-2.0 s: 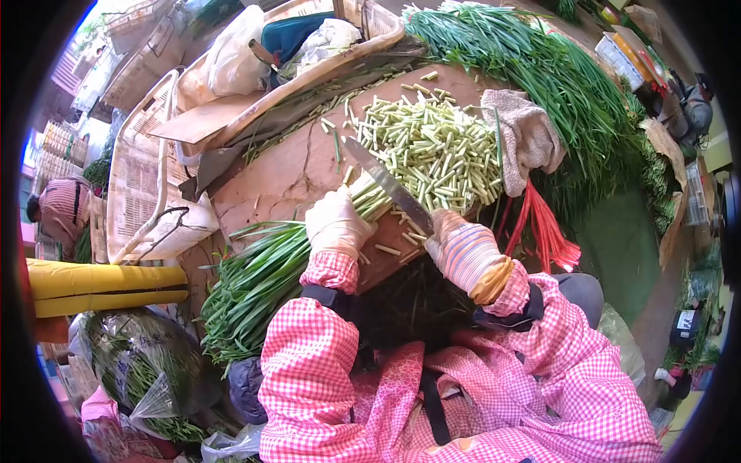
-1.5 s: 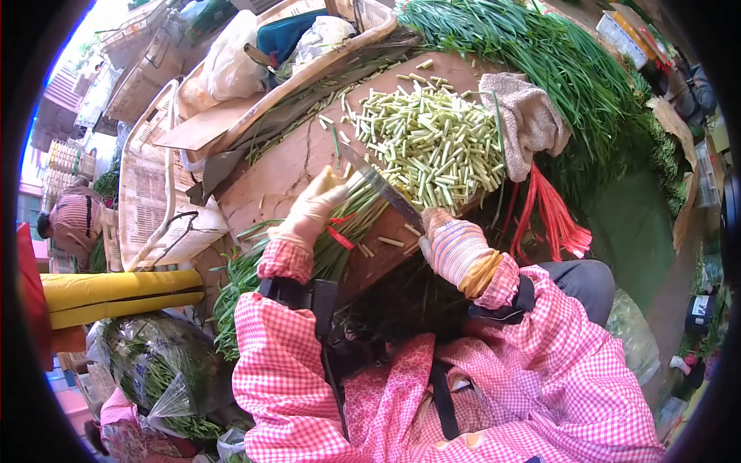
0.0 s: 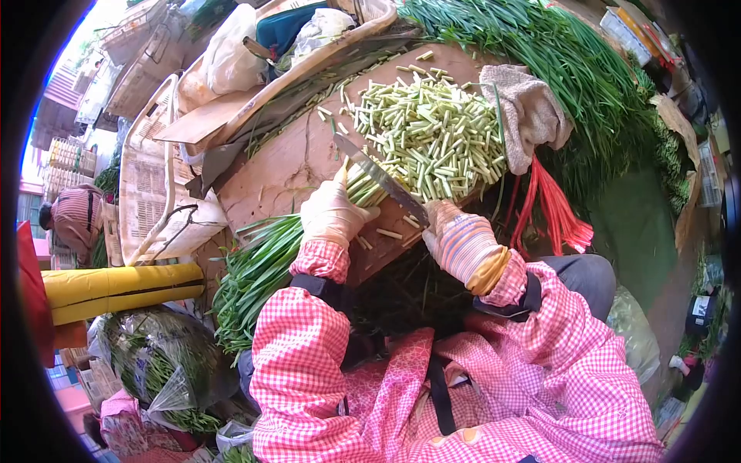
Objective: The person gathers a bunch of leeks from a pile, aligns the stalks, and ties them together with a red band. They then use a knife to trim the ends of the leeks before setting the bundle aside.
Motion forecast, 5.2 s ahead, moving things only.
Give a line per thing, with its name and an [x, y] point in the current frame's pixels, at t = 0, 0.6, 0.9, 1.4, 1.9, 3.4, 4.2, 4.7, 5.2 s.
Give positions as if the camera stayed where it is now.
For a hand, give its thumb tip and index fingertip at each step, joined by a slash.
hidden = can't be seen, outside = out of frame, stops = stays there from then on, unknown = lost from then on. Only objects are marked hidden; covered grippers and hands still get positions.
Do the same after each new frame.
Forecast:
cleaver with wooden handle: [389, 185] [386, 192] [389, 181] [389, 187] [383, 179] [402, 139] stops
leek bundle tied with red band: [286, 245] [287, 244] [287, 245] [288, 243] [290, 237] [291, 252] [281, 326] [282, 340] [285, 322]
left hand: [374, 215]/[344, 168] [374, 214]/[345, 176] [374, 215]/[344, 173] [378, 215]/[342, 175] [373, 209]/[347, 181] [382, 277]/[357, 242] [279, 336]/[314, 299] [284, 350]/[317, 312] [293, 342]/[327, 307]
right hand: [425, 235]/[431, 214] [421, 241]/[426, 219] [429, 238]/[433, 217] [427, 238]/[433, 220] [409, 215]/[418, 201] [364, 189]/[328, 164] [388, 331]/[386, 312] [393, 399]/[391, 387] [407, 441]/[403, 430]

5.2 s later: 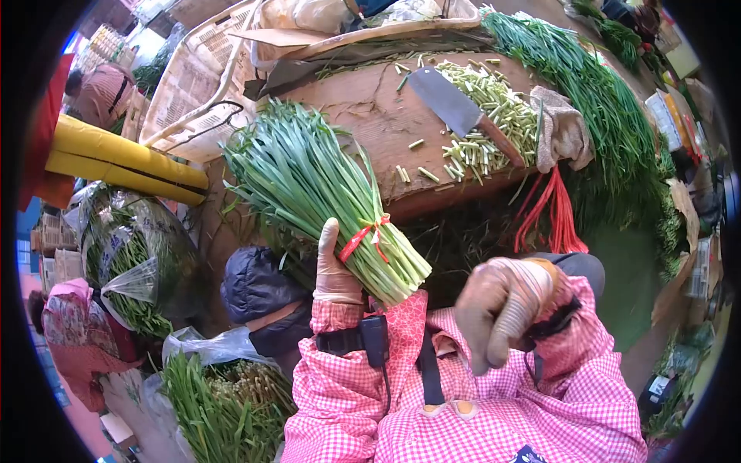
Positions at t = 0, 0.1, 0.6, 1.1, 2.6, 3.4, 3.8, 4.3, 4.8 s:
leek bundle tied with red band: [325, 200] [321, 200] [332, 197] [341, 197] [369, 187] [394, 197] [379, 189] [394, 207] [399, 205]
left hand: [325, 222]/[363, 208] [327, 224]/[364, 210] [342, 222]/[370, 211] [345, 227]/[376, 217] [347, 257]/[380, 245] [387, 288]/[405, 263] [379, 241]/[373, 222] [366, 243]/[366, 235] [397, 248]/[390, 234]
right hand: [446, 320]/[438, 315] [439, 300]/[441, 292] [409, 275]/[410, 270] [396, 237]/[417, 245] [399, 259]/[405, 276] [431, 198]/[404, 195] [385, 226]/[390, 205] [426, 222]/[422, 212] [422, 221]/[417, 214]

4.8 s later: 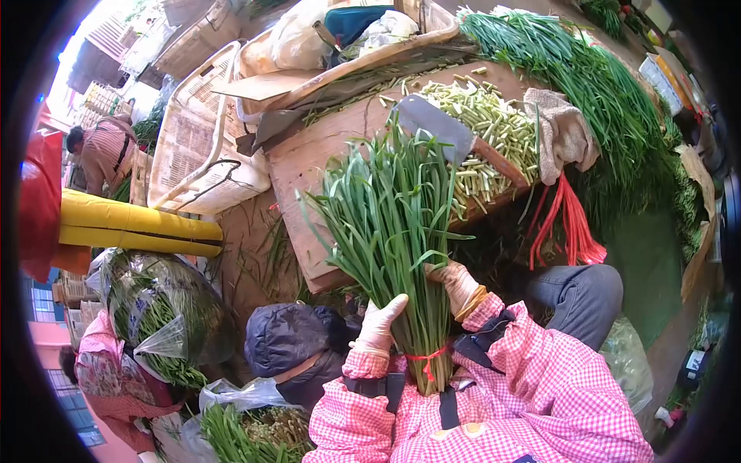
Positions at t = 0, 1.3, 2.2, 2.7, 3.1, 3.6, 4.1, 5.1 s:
leek bundle tied with red band: [399, 255] [401, 251] [395, 250] [397, 249] [405, 248] [368, 260] [551, 274] [626, 208]
left hand: [403, 296]/[397, 281] [407, 295]/[398, 280] [412, 293]/[401, 279] [411, 294]/[402, 279] [409, 293]/[402, 278] [350, 283]/[379, 257] [520, 263]/[543, 241] [616, 212]/[610, 205]
right hand: [424, 267]/[420, 259] [366, 169]/[356, 155] [326, 182]/[328, 174] [306, 138]/[311, 144] [449, 295]/[469, 297] [488, 325]/[512, 251] [546, 329]/[565, 254] [607, 347]/[630, 258]

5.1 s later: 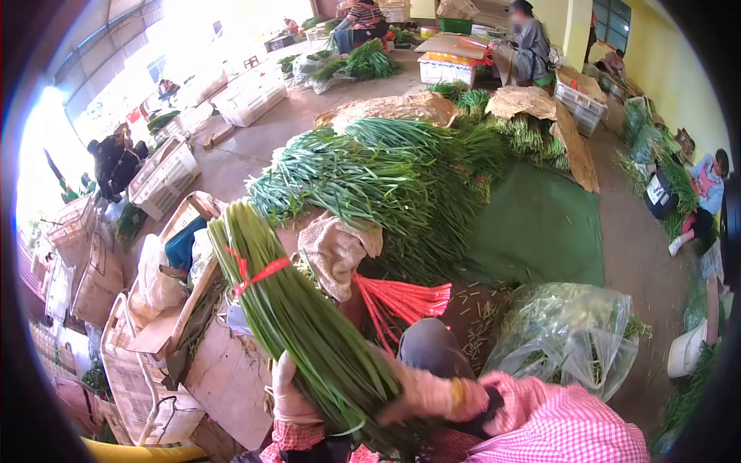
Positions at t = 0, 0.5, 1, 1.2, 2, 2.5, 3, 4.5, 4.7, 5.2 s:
leek bundle tied with red band: [310, 330] [388, 138] hidden hidden hidden hidden hidden hidden hidden hidden
left hand: [284, 352]/[311, 330] [358, 150]/[361, 138] [357, 356]/[361, 353] [325, 389]/[328, 381] unknown
right hand: [376, 416]/[365, 341] [442, 182]/[429, 177] [437, 166]/[443, 162] [409, 165]/[411, 155] outside unknown

